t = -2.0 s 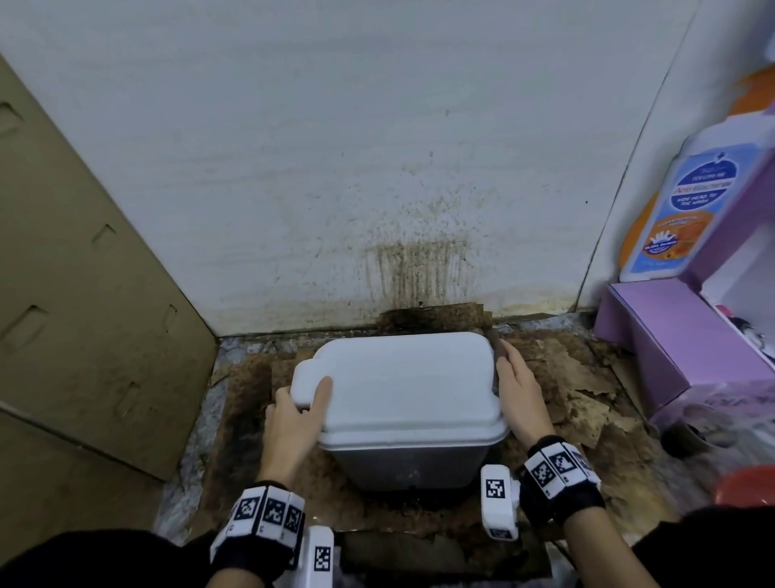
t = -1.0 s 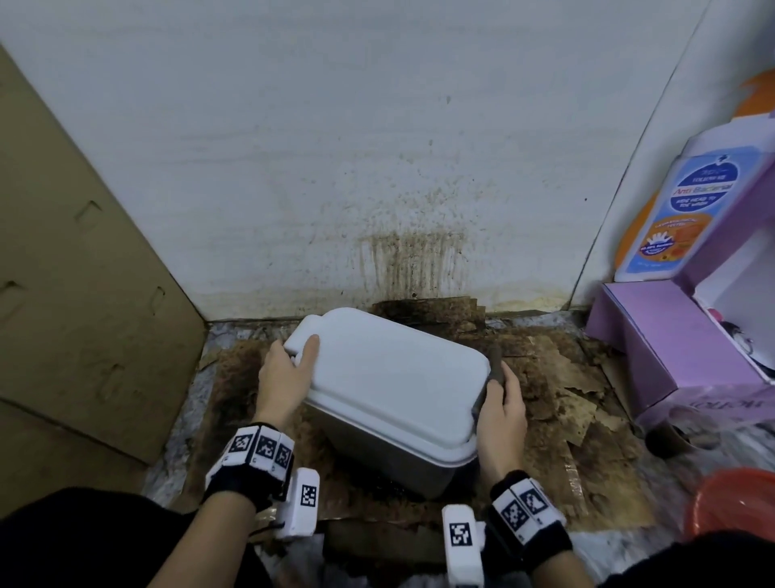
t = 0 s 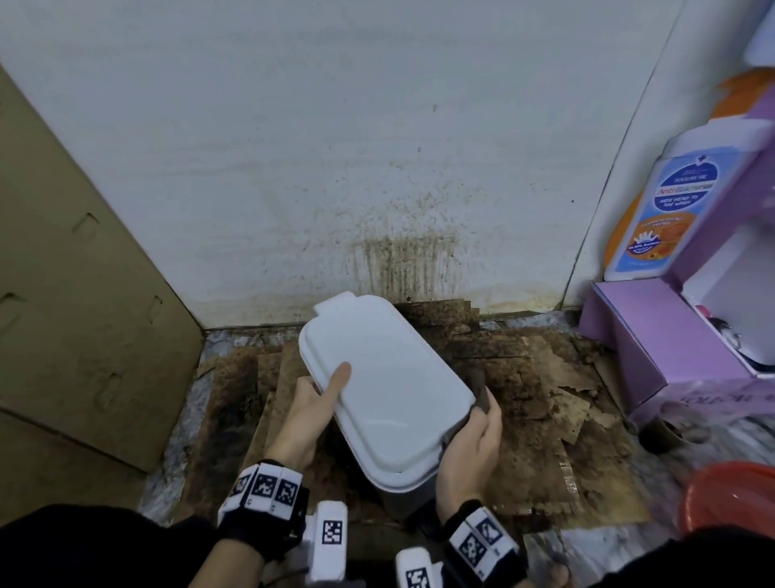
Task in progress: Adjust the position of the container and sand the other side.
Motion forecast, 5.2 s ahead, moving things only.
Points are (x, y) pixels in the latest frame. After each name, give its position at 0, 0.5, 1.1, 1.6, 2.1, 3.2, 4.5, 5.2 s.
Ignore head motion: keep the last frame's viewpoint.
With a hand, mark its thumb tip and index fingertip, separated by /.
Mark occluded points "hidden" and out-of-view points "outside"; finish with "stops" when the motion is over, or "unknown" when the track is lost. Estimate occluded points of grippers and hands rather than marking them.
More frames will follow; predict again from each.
dark gray-brown sandpaper: (473, 407) (462, 389) (448, 390) (437, 388) (445, 373) (412, 358) (370, 310) (363, 412)
left hand: (349, 362)/(337, 376) (353, 360)/(343, 383) (360, 367)/(339, 370) (335, 362)/(333, 360) (335, 365)/(326, 354) (326, 361)/(329, 352) (323, 380)/(325, 358) (321, 384)/(338, 366)
right hand: (484, 409)/(482, 381) (473, 395)/(459, 376) (451, 400)/(451, 375) (442, 398)/(442, 371) (449, 381)/(450, 357) (418, 363)/(408, 323) (363, 324)/(350, 301) (365, 447)/(334, 413)

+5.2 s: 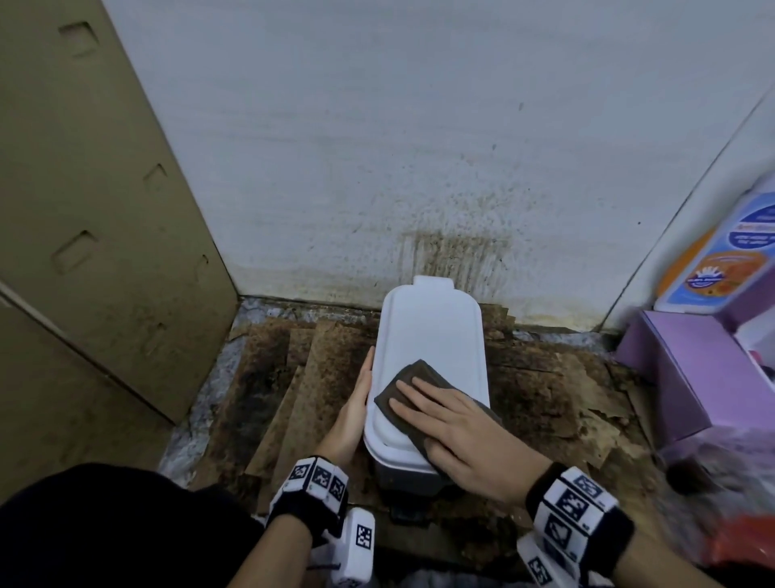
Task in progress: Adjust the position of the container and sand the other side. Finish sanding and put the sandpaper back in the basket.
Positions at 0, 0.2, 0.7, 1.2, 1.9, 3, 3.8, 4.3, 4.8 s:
white-lidded plastic container: (430, 376) (428, 375) (431, 375) (434, 374) (432, 373) (432, 375) (443, 367) stops
dark gray-brown sandpaper: (421, 402) (418, 400) (391, 397) (403, 403) (399, 381) (434, 391) (441, 367) (460, 364) (458, 365)
left hand: (371, 367)/(387, 352) (380, 380)/(397, 376) (368, 397)/(368, 372) (380, 388)/(397, 387) (368, 386)/(383, 373) (378, 388)/(404, 393) (383, 336)/(383, 315) (429, 348)/(417, 320) (431, 342)/(411, 348)
right hand: (421, 438)/(392, 399) (417, 441)/(391, 399) (368, 433)/(364, 378) (381, 435)/(381, 382) (368, 392)/(384, 350) (421, 403)/(420, 359) (435, 396)/(454, 364) (478, 378)/(493, 330) (491, 361)/(479, 382)

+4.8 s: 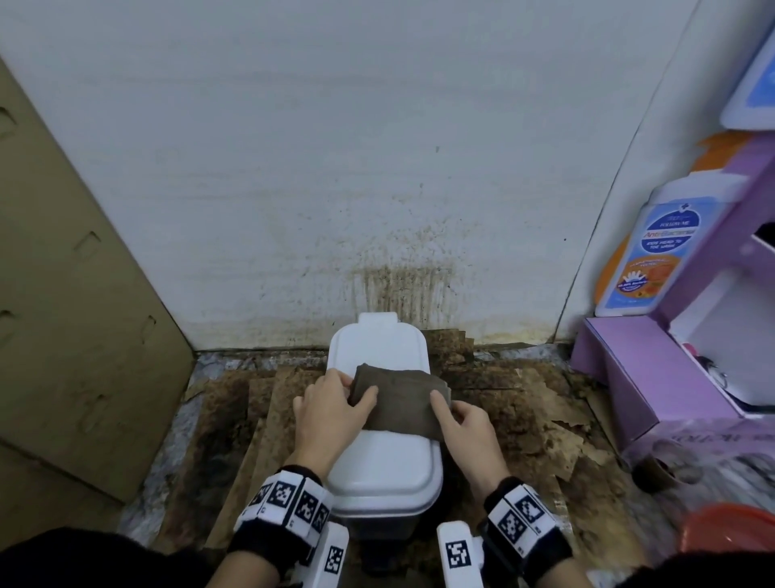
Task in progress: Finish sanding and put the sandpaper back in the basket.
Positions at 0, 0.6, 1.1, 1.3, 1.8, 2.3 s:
dark gray-brown sandpaper: (401, 400) (430, 372) (703, 326) outside outside outside
left hand: (372, 381)/(353, 390) (387, 353)/(379, 369) (636, 278)/(628, 289) (751, 314)/(748, 321) outside (724, 560)/(718, 552)
right hand: (431, 392)/(425, 414) (471, 362)/(486, 387) outside outside outside outside

